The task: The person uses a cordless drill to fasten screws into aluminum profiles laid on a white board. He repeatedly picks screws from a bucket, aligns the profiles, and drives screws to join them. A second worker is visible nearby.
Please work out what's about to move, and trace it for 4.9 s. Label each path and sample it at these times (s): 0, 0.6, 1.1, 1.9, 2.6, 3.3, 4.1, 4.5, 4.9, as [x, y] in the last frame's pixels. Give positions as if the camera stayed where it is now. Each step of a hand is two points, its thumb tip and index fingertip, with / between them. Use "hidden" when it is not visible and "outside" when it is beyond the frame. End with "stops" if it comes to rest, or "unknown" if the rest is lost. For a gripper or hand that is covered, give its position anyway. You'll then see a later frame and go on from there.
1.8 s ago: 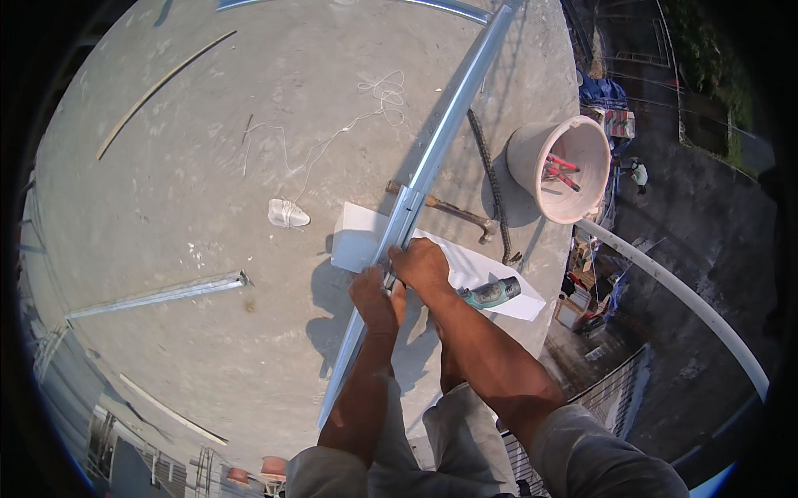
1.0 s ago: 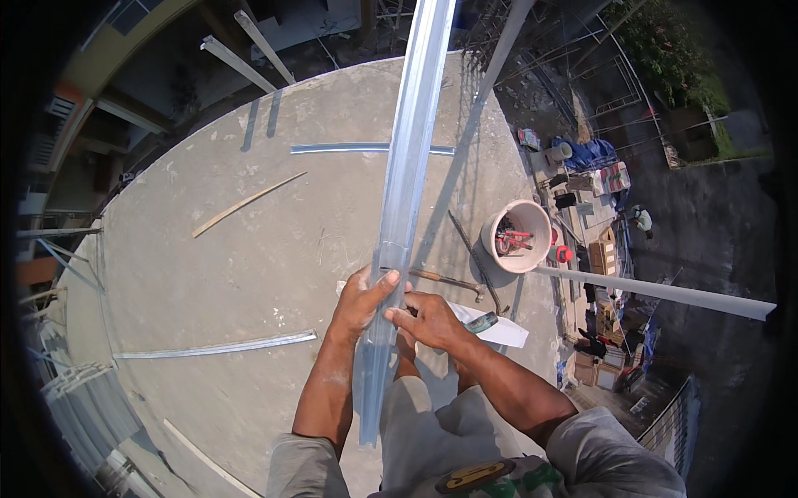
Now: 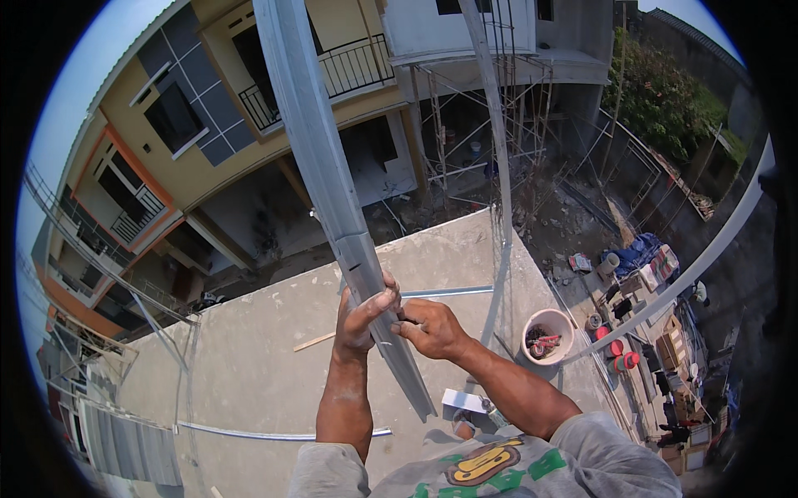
long silver metal channel profile: [353, 249] [332, 230] [347, 223] [345, 249] [368, 255] [416, 249] [474, 353] [476, 409] [477, 410]
left hand: [384, 301]/[390, 279] [388, 292]/[389, 251] [390, 295]/[399, 254] [357, 298]/[400, 296] [388, 302]/[407, 313] [386, 269]/[408, 266] [454, 377]/[443, 330] [448, 417]/[454, 396] [450, 413]/[454, 398]
right hand: [395, 328]/[408, 327] [408, 308]/[408, 302] [408, 316]/[411, 325] [412, 337]/[416, 346] [420, 340]/[415, 351] [482, 314]/[483, 301] [526, 375]/[538, 379] [509, 395]/[515, 395] [470, 433]/[471, 429]

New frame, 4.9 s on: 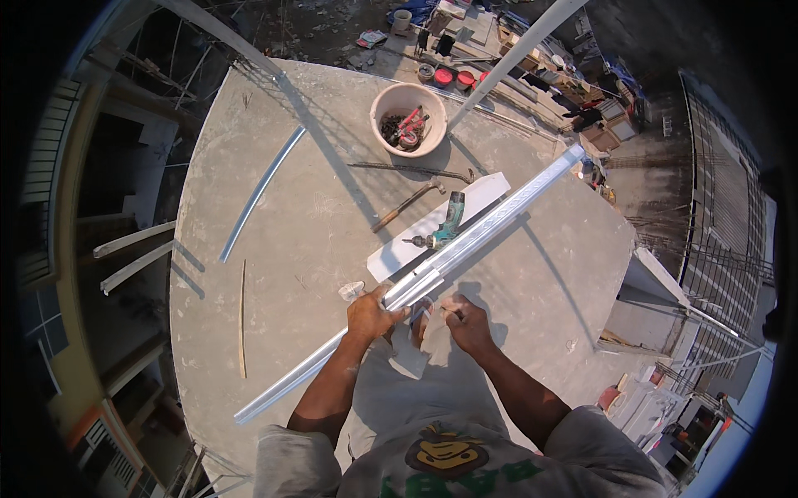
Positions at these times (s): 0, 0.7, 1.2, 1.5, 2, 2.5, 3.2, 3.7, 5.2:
long silver metal channel profile: [426, 276] [368, 245] [362, 245] [364, 245] [360, 248] [363, 248] [359, 242] [378, 248] [409, 240]
teal cordless drill: [445, 229] [445, 229] [445, 229] [445, 229] [445, 229] [445, 229] [446, 236] [449, 239] [469, 290]
left hand: [406, 311]/[389, 289] [360, 276]/[349, 271] [354, 272]/[340, 269] [352, 276]/[339, 272] [349, 276]/[338, 270] [349, 277]/[338, 270] [347, 269]/[339, 273] [366, 279]/[356, 256] [398, 262]/[386, 241]
right hand: [448, 308]/[444, 303] [401, 235]/[401, 231] [402, 233]/[402, 230] [401, 233]/[399, 229] [402, 234]/[395, 228] [404, 236]/[399, 231] [455, 227]/[441, 218] [461, 229]/[443, 223] [462, 312]/[465, 291]

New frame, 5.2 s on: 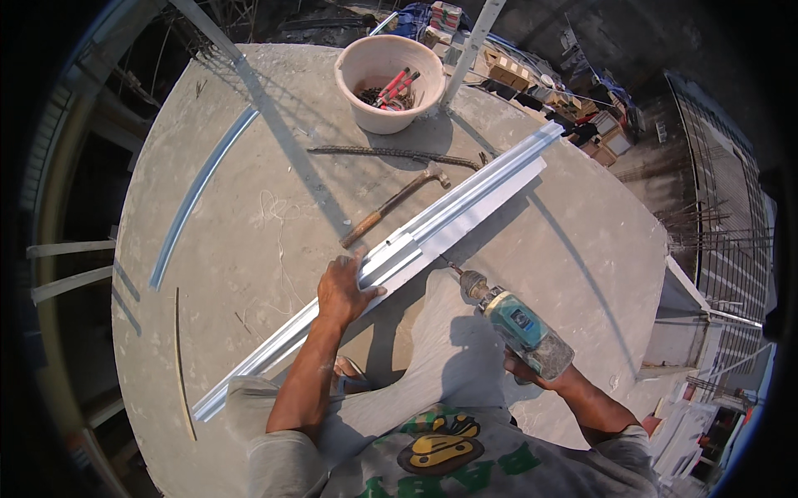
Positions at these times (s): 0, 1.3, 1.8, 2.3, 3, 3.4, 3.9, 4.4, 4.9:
teal cordless drill: [521, 329] [500, 342] [489, 332] [487, 335] [479, 329] [469, 307] [466, 309] [466, 306] [473, 306]
left hand: [381, 291]/[360, 255] [398, 276]/[377, 252] [403, 276]/[383, 245] [399, 270]/[379, 248] [397, 269]/[374, 242] [398, 273]/[371, 250] stops
right hand: [503, 370]/[505, 331] [489, 373]/[487, 352] [477, 364]/[479, 346] [477, 368]/[479, 346] [469, 361]/[471, 337] [455, 338]/[458, 321] [443, 335]/[450, 327] [445, 337]/[446, 316] [456, 338]/[452, 313]

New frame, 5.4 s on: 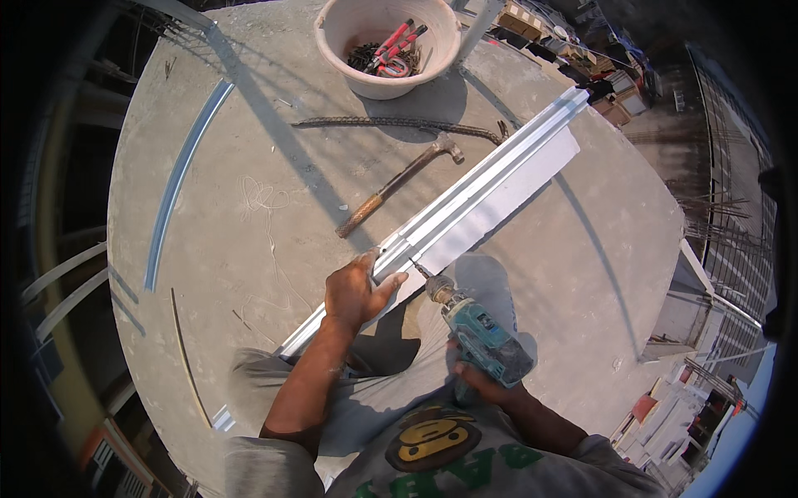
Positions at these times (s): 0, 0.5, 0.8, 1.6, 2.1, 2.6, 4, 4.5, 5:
teal cordless drill: [484, 340] [474, 338] [469, 340] [469, 350] [468, 350] [465, 352] [486, 337] [477, 333] [461, 330]
left hand: [404, 278]/[374, 254] [403, 276]/[372, 249] [402, 275]/[373, 250] [398, 284]/[376, 251] [399, 281]/[375, 254] [398, 280]/[374, 252] [419, 280]/[419, 258] [393, 237]/[399, 234] [389, 226]/[396, 239]
right hand: [459, 368]/[457, 340] [454, 370]/[452, 345] [450, 369]/[448, 344] [445, 377]/[445, 353] [444, 373]/[445, 352] [445, 370]/[446, 351] [466, 364]/[465, 335] [453, 363]/[452, 327] [435, 359]/[433, 327]

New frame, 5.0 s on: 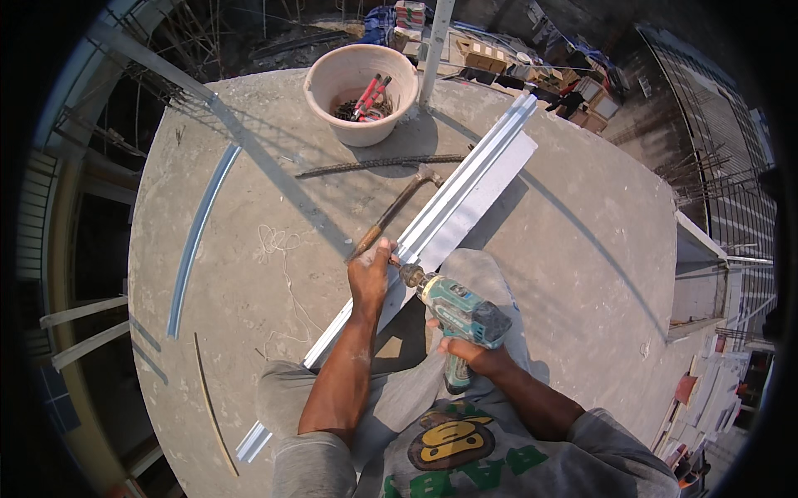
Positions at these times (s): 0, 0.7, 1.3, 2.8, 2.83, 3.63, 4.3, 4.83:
teal cordless drill: [463, 314] [433, 317] [473, 325] [469, 330] [469, 330] [480, 312] [471, 305] [470, 316]
left hand: [385, 238]/[395, 253] [386, 237]/[393, 251] [379, 244]/[387, 248] [396, 298]/[401, 272] [395, 299]/[401, 274] [390, 273]/[391, 268] [382, 268]/[390, 273] [373, 260]/[373, 244]
right hand: [444, 346]/[437, 315] [430, 347]/[434, 287] [460, 357]/[461, 314] [456, 356]/[450, 328] [456, 357]/[450, 329] [469, 344]/[459, 316] [461, 337]/[447, 310] [455, 349]/[447, 320]

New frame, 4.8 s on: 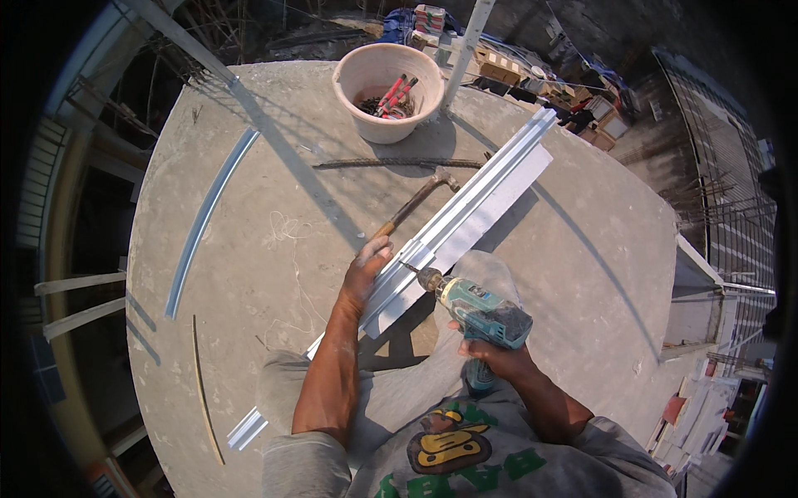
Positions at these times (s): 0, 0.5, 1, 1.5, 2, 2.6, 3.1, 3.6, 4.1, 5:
teal cordless drill: [481, 315] [475, 323] [475, 325] [473, 325] [469, 333] [471, 332] [468, 328] [470, 333] [470, 331] [467, 324]
left hand: [389, 254]/[388, 239] [404, 287]/[384, 264] [405, 286]/[383, 266] stops
right hand: [465, 346]/[459, 317] [463, 353]/[467, 314] [464, 357]/[466, 316] [461, 356]/[460, 318] [457, 360]/[460, 308] [460, 360]/[461, 311] [459, 353]/[454, 311] stops

